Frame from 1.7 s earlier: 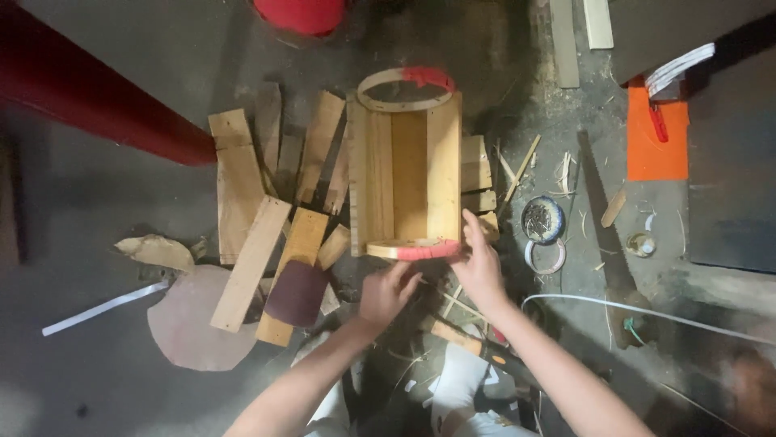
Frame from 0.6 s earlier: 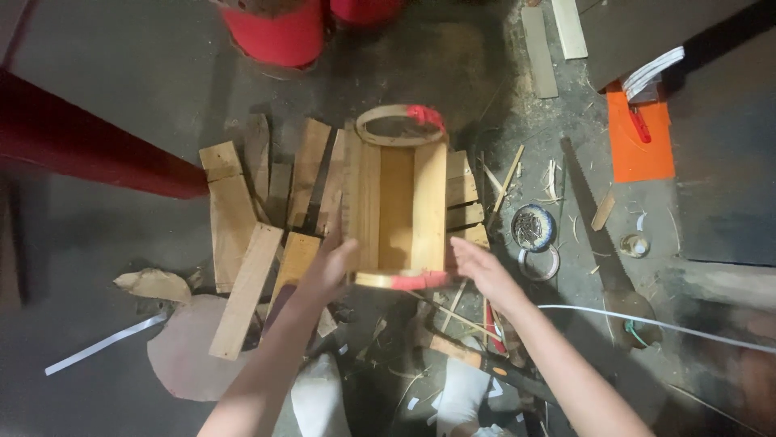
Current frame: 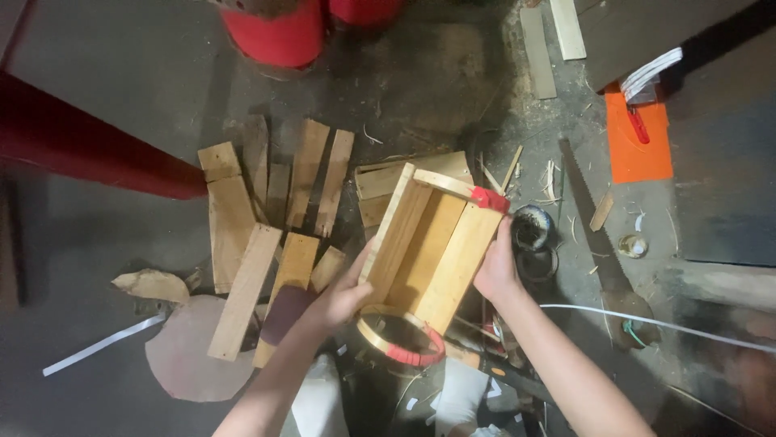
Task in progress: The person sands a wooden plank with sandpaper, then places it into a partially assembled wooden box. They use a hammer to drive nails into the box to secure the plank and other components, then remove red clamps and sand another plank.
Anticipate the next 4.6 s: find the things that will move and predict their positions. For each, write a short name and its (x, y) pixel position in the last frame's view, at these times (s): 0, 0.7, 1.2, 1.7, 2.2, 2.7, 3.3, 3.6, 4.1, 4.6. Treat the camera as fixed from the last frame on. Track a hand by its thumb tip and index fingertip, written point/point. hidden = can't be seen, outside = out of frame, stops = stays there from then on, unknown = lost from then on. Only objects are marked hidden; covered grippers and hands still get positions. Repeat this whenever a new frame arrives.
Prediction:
wooden slat box with red-taped hoops: (429, 259) (438, 243) (439, 227) (413, 209) (424, 213) (418, 208) (416, 198) (412, 196) (400, 220) (384, 240)
left hand: (368, 292)/(374, 243) (356, 243)/(371, 209) (381, 302)/(373, 253) (374, 279)/(368, 261) (368, 268)/(372, 251) (368, 264)/(360, 233) (386, 271)/(373, 232) (381, 266)/(371, 235) (352, 285)/(354, 268) (334, 284)/(333, 270)
right hand: (510, 212)/(471, 211) (469, 216)/(466, 218) (473, 210)/(462, 209) (445, 208)/(458, 194) (453, 219)/(472, 196) (444, 225)/(460, 198) (446, 217)/(456, 191) (437, 221)/(442, 191) (491, 187)/(482, 184) (450, 214)/(454, 201)

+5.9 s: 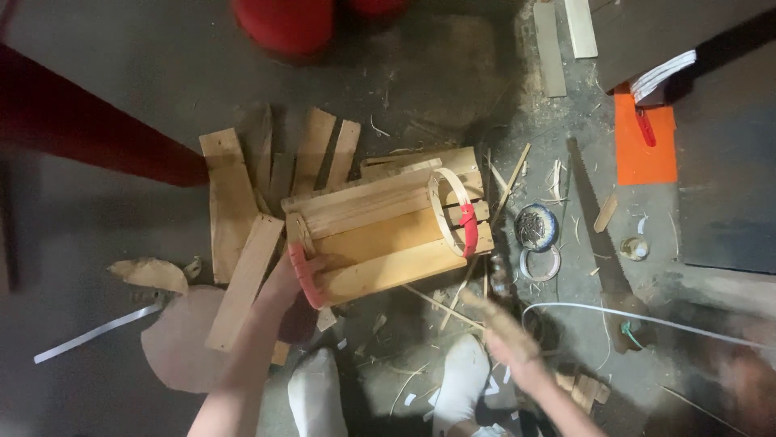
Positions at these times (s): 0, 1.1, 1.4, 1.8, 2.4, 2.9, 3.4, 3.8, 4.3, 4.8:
claw hammer: (519, 350) (514, 257) (505, 257) (499, 249) (513, 253) (517, 254) (516, 286) (472, 356) (467, 361) (467, 361)
left hand: (324, 260)/(322, 253) (324, 255)/(320, 244) (331, 247)/(314, 248) (339, 249)/(303, 236) (336, 251)/(312, 234) (339, 249)/(304, 232) (322, 263)/(315, 225) (330, 252)/(321, 229) (327, 256)/(314, 242) (328, 258)/(316, 241)
right hand: (485, 336)/(472, 311) (487, 234)/(483, 247) (481, 236)/(479, 236) (472, 225)/(472, 229) (486, 232)/(482, 242) (486, 229)/(490, 251) (498, 259)/(496, 281) (457, 331)/(462, 311) (449, 218)/(448, 214) (449, 221)/(449, 230)

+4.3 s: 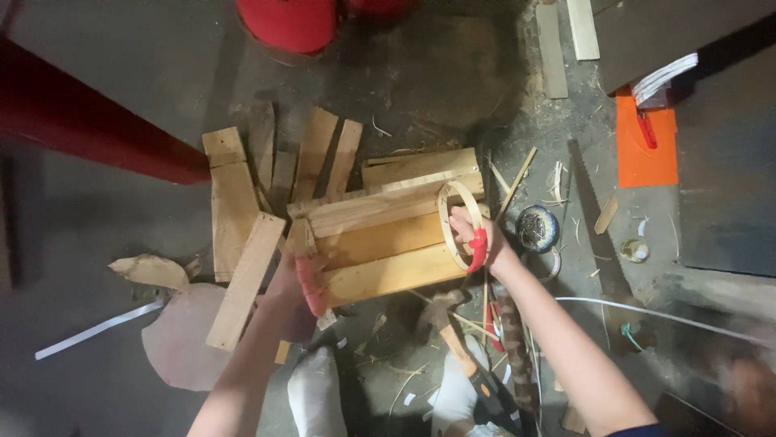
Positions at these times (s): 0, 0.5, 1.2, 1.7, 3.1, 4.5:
wooden slat box with red-taped hoops: (386, 245) (389, 246) (395, 248) (397, 237) (346, 285) (375, 258)
left hand: (327, 255)/(314, 240) (328, 256)/(316, 239) (337, 264)/(322, 247) (334, 250)/(333, 238) (304, 235)/(307, 217) (369, 324)/(334, 265)
right hand: (450, 218)/(448, 213) (449, 221)/(450, 229) (450, 230)/(456, 217) (464, 231)/(467, 208) (424, 313)/(429, 284) (434, 306)/(423, 273)

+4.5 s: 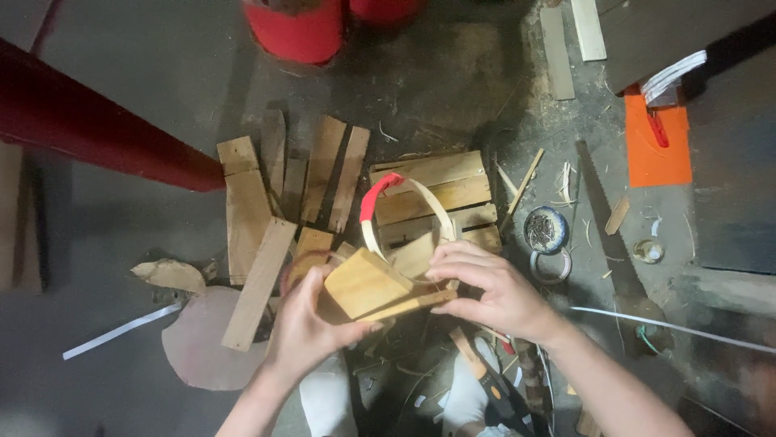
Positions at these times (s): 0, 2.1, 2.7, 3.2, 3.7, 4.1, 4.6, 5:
wooden slat box with red-taped hoops: (382, 265) (397, 212) (400, 211) (399, 209) (402, 211) (402, 208) (400, 210) (409, 209)
long-handled sickle: (505, 286) (505, 286) (503, 281) (533, 264) (522, 264) stops
left hand: (376, 329)/(343, 272) (391, 269)/(409, 250) (393, 273)/(409, 248) (392, 273)/(404, 259) (396, 269)/(409, 245) (395, 266)/(410, 247) (398, 261)/(407, 254) (404, 267)/(410, 257)
right hand: (439, 311)/(427, 279) (453, 355)/(460, 330) (508, 344)/(520, 309) (549, 330)/(558, 300) (508, 343)/(517, 317) (507, 332)/(515, 315) (506, 322)/(508, 318) (505, 319)/(515, 318)

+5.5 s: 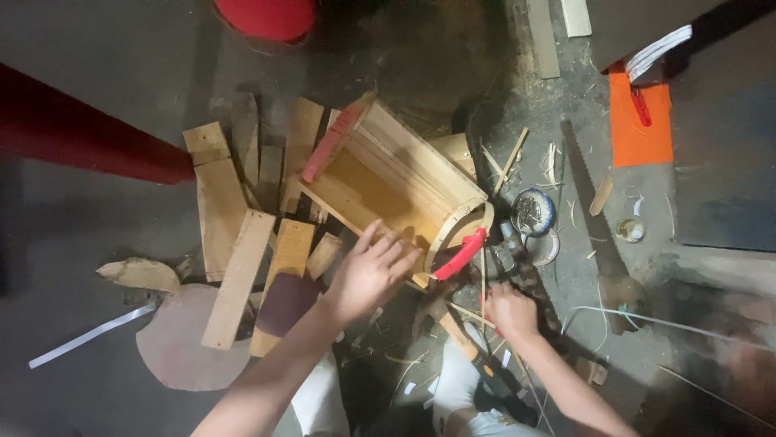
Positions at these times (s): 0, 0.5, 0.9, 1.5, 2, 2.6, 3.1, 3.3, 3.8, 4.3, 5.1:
red-handled pliers: (492, 306) (507, 306) (533, 305) (447, 366) (452, 349) (457, 347) (472, 334) (469, 335) (483, 340) (494, 312) (488, 298)
long-handled sickle: (515, 249) (515, 249) (515, 249) (515, 249) (520, 247) (511, 238) (528, 224) stops
left hand: (403, 278)/(416, 251) (426, 305)/(426, 263) (439, 353)/(445, 329) (458, 360)/(457, 343) (443, 341)/(453, 337) (441, 333)/(450, 327) (434, 318)/(447, 321) (430, 313)/(451, 317) (440, 318)/(455, 319) (393, 289)/(390, 269) (429, 287)/(427, 266)
right hand: (494, 298)/(501, 298) (519, 305)/(525, 296) (543, 319)/(547, 301) (478, 359)/(467, 335) (562, 328)/(565, 316) (510, 346)/(518, 334) (457, 343)/(466, 312) (435, 362)/(454, 308) (456, 350)/(458, 305) (465, 319)/(450, 316) (467, 309)/(461, 285)

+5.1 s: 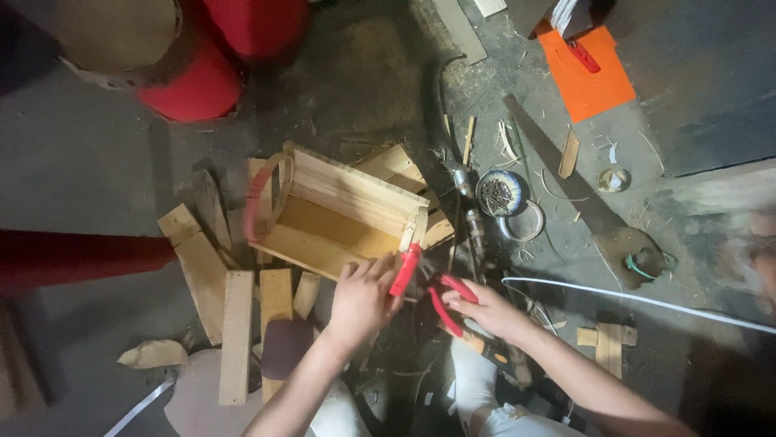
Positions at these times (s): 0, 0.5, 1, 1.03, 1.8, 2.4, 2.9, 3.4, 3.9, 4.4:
wooden slat box with red-taped hoops: (336, 218) (333, 221) (332, 224) (332, 224) (335, 220) (337, 219) (338, 216) (341, 221) (343, 212) (350, 180)
red-handled pliers: (444, 293) (433, 287) (425, 277) (425, 276) (445, 279) (449, 293) (465, 204) hidden hidden hidden
left hand: (402, 294)/(397, 275) (395, 298)/(396, 270) (395, 299)/(394, 273) (395, 300)/(393, 274) (401, 302)/(396, 268) (399, 305)/(400, 259) (396, 317)/(386, 260) (256, 192)/(262, 179) (232, 224)/(264, 215) (295, 238)/(306, 233)
right hand: (453, 304)/(444, 282) (449, 314)/(440, 270) (430, 297)/(423, 264) (430, 296)/(423, 264) (446, 293)/(444, 276) (448, 304)/(450, 279) (459, 235)/(482, 208) (434, 255)/(427, 232) (426, 199)/(417, 177) (437, 181)/(428, 156)

